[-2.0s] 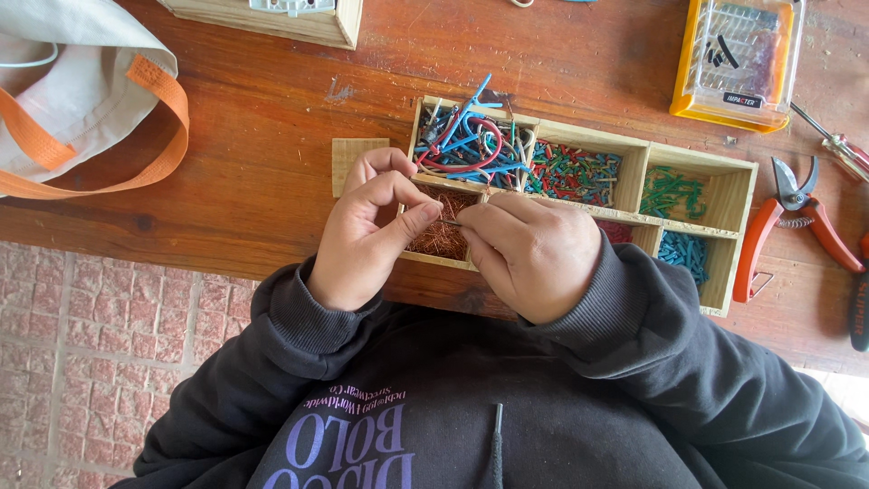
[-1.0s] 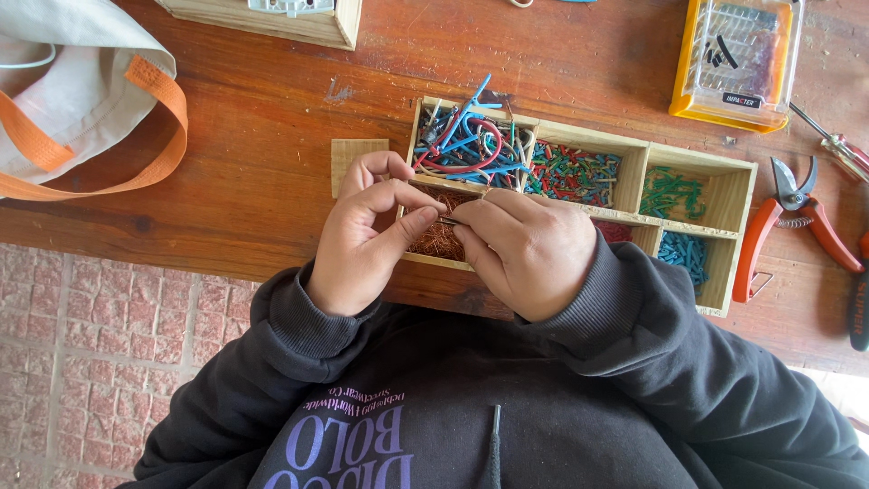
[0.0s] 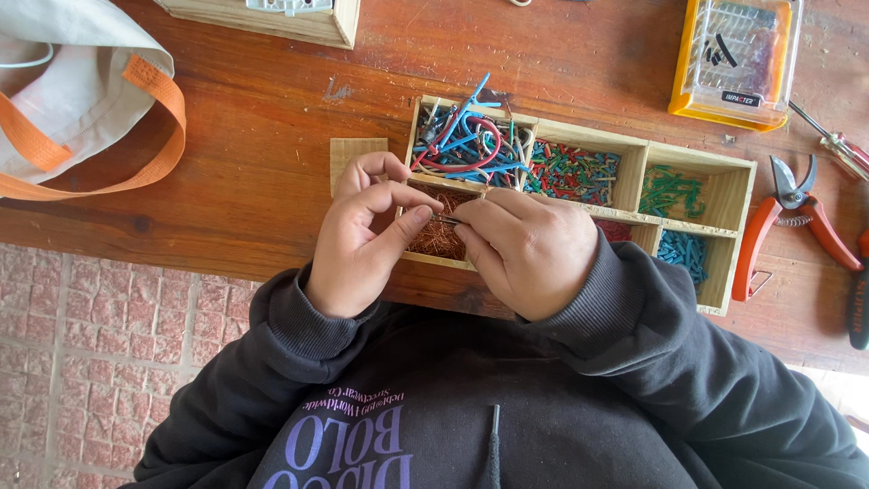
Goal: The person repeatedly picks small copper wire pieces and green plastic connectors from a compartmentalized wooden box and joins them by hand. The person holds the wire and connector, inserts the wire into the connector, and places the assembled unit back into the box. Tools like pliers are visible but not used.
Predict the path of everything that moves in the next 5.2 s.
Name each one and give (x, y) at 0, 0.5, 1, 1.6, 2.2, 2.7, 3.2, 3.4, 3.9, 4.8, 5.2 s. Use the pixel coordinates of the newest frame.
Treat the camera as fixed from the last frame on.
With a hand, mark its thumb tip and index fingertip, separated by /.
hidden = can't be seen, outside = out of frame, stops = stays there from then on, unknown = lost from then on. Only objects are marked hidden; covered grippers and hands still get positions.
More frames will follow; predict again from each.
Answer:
small metal tweezers: (449, 220) (456, 222) (458, 221) (450, 220) (450, 221) (450, 222) (458, 225) (463, 224) (463, 227) (459, 221) (487, 205)
left hand: (428, 207)/(437, 206) (429, 207)/(438, 204) (420, 202)/(438, 202) (418, 204)/(435, 206) (419, 208)/(422, 226) (421, 210)/(429, 225) (435, 211)/(435, 221) (438, 213)/(436, 220) (439, 214)/(440, 221) (425, 205)/(434, 216) (405, 204)/(411, 212)
right hand: (463, 228)/(458, 216) (467, 227)/(462, 220) (472, 230)/(464, 217) (463, 229)/(454, 213) (462, 228)/(455, 212) (465, 230)/(458, 216) (478, 232)/(470, 221) (480, 230)/(476, 224) (478, 233)/(473, 227) (480, 231)/(468, 215) (508, 218)/(499, 200)

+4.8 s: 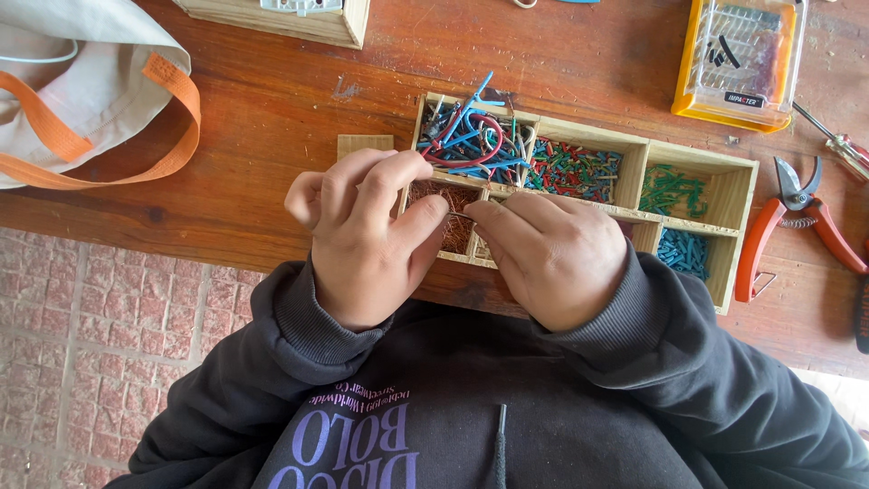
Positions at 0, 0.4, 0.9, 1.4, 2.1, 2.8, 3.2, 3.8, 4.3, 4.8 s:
small metal tweezers: (463, 216) (490, 201) (457, 220) (452, 219) (453, 221) (451, 221) (479, 225) (715, 205) hidden hidden
short green insulated wire piece: hidden hidden (437, 211) (434, 207) (435, 208) (439, 205) (453, 219) (699, 196) hidden hidden
left hand: (429, 200)/(438, 210) (410, 200)/(416, 207) (431, 206)/(442, 207) (428, 204)/(437, 202) (430, 204)/(439, 203) (434, 204)/(442, 199) (446, 210)/(442, 212) (489, 232)/(486, 239) (481, 210)/(472, 227) (425, 68)/(428, 104)
right hand: (483, 226)/(471, 211) (511, 214)/(502, 196) (470, 228)/(454, 213) (471, 227)/(458, 214) (469, 227)/(460, 215) (470, 227)/(461, 218) (489, 233)/(479, 214) (721, 209)/(705, 202) (721, 230)/(698, 197) (727, 218)/(696, 190)

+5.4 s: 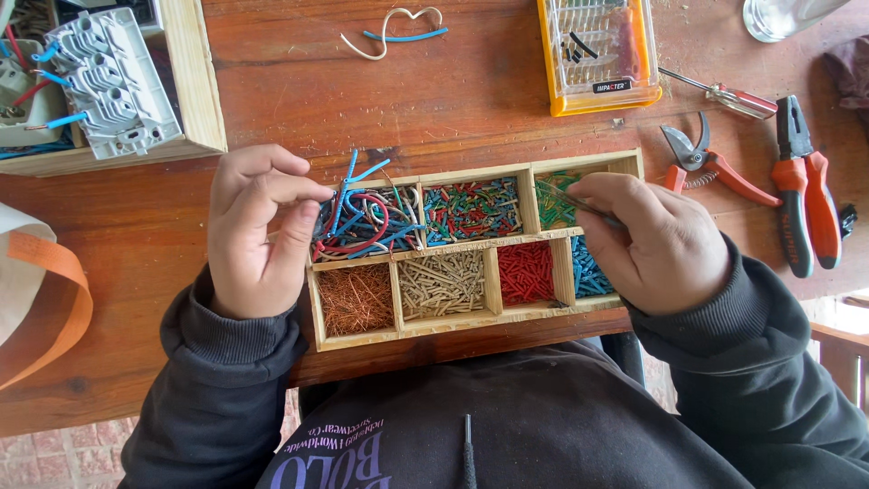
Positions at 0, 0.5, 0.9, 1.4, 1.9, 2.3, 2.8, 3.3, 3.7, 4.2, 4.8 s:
small metal tweezers: (587, 206) (541, 242) (499, 275) (435, 325) (403, 320) (395, 320) (394, 315) (387, 315) (385, 312) (382, 309) (379, 306)
short green insulated wire piece: hidden hidden hidden (420, 330) (376, 330) (374, 328) (381, 319) (377, 317) (375, 315) (373, 313) (370, 310)
left hand: (307, 196)/(325, 194) (309, 198)/(322, 192) (314, 202)/(325, 195) (416, 352)/(415, 319) (373, 317)/(366, 319) (369, 312)/(375, 311) (370, 307)/(377, 313) (364, 308)/(368, 315) (360, 301)/(370, 304) (354, 288)/(363, 297) (344, 285)/(359, 302)
right hand: (585, 215)/(578, 187) (517, 213)/(516, 211) (520, 200)/(527, 205) (455, 314)/(451, 299) (433, 322)/(420, 304) (451, 314)/(406, 314) (453, 307)/(406, 307) (447, 314)/(398, 307) (437, 310)/(391, 303) (414, 303)/(377, 292) (428, 314)/(388, 301)

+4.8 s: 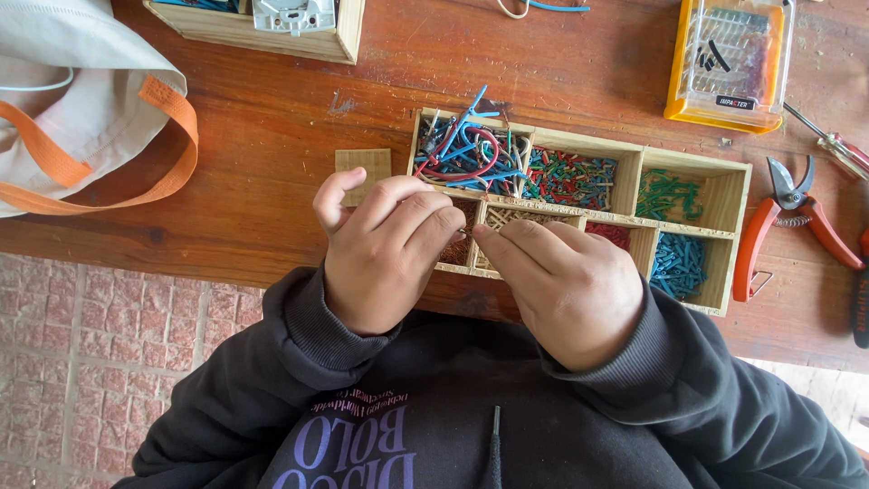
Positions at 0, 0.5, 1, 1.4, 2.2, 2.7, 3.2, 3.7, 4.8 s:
small metal tweezers: (468, 234) (479, 241) (478, 240) (478, 240) (474, 238) (472, 237) (537, 247) hidden hidden
short green insulated wire piece: (460, 234) hidden hidden hidden hidden (443, 224) (515, 242) hidden hidden
left hand: (446, 202)/(454, 222) (473, 229)/(461, 231) (460, 244)/(453, 253) (461, 216)/(458, 236) (426, 206)/(441, 205) (434, 215)/(451, 216) (480, 254)/(492, 213) (539, 324)/(555, 337) (484, 462)/(505, 463)
right hand: (513, 255)/(478, 231) (508, 250)/(495, 242) (490, 263)/(479, 249) (491, 249)/(482, 241) (513, 250)/(506, 230) (486, 245)/(483, 229) (553, 261)/(541, 245) (719, 230)/(694, 193) (616, 162)/(600, 175)

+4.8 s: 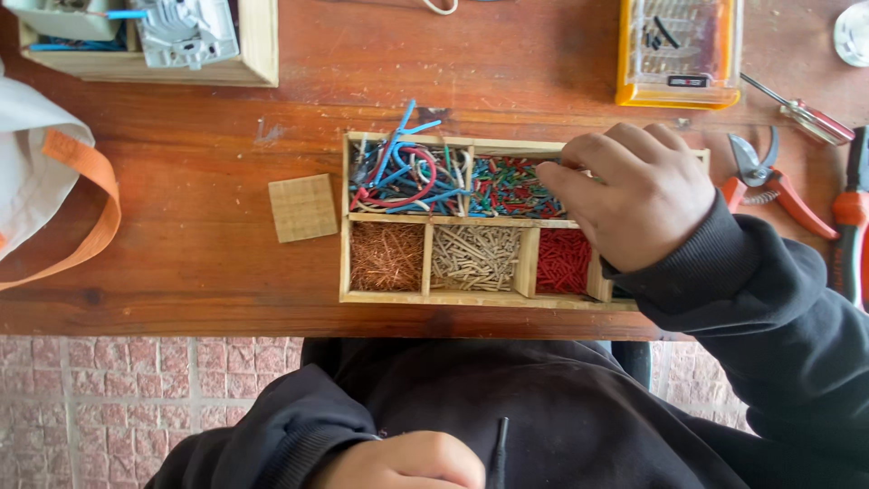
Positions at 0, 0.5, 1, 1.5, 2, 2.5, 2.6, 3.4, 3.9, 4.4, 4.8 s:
small metal tweezers: hidden hidden hidden (500, 267) (455, 276) (412, 285) stops
right hand: (561, 161)/(546, 176) (549, 153)/(539, 163) (548, 159)/(536, 165) (456, 269)/(448, 271) (473, 272)/(464, 247) (459, 292)/(430, 283) stops

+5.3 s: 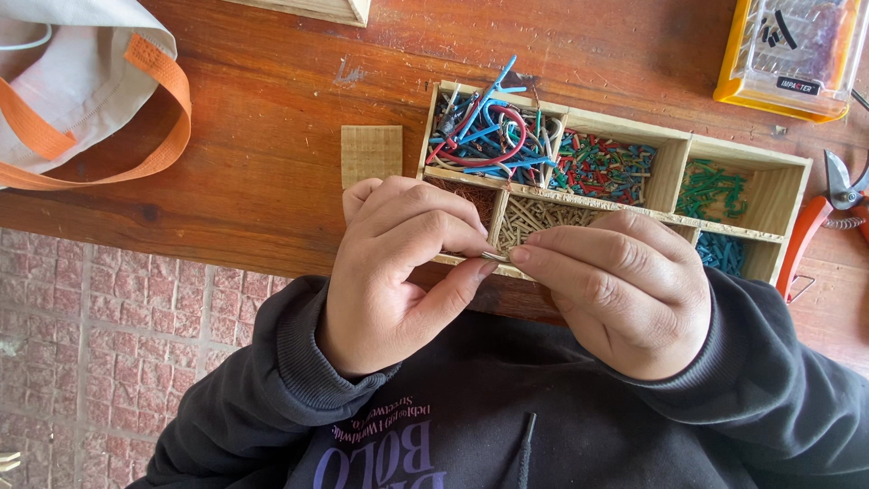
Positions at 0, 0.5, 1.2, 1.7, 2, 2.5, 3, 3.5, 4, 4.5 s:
small metal tweezers: (498, 257) (487, 262) (484, 262) (511, 245) (508, 251) (503, 248) (502, 247) (491, 243) (485, 233) hidden
short green insulated wire piece: (485, 254) (473, 259) (472, 259) (482, 246) (484, 251) (485, 248) (484, 247) (483, 242) (479, 232) hidden
left hand: (494, 254)/(486, 259) (504, 268)/(495, 268) (499, 264)/(493, 268) (493, 235)/(485, 242) (491, 234)/(486, 245) (490, 230)/(488, 240) (487, 229)/(490, 239) (481, 225)/(481, 235) (478, 214)/(471, 222) (476, 228)/(466, 231)
right hand: (546, 269)/(518, 255) (532, 268)/(507, 259) (525, 271)/(500, 261) (564, 240)/(533, 236) (565, 255)/(529, 247) (557, 253)/(519, 245) (553, 248)/(517, 241) (538, 263)/(502, 242) (524, 245)/(491, 231) (530, 235)/(516, 220)

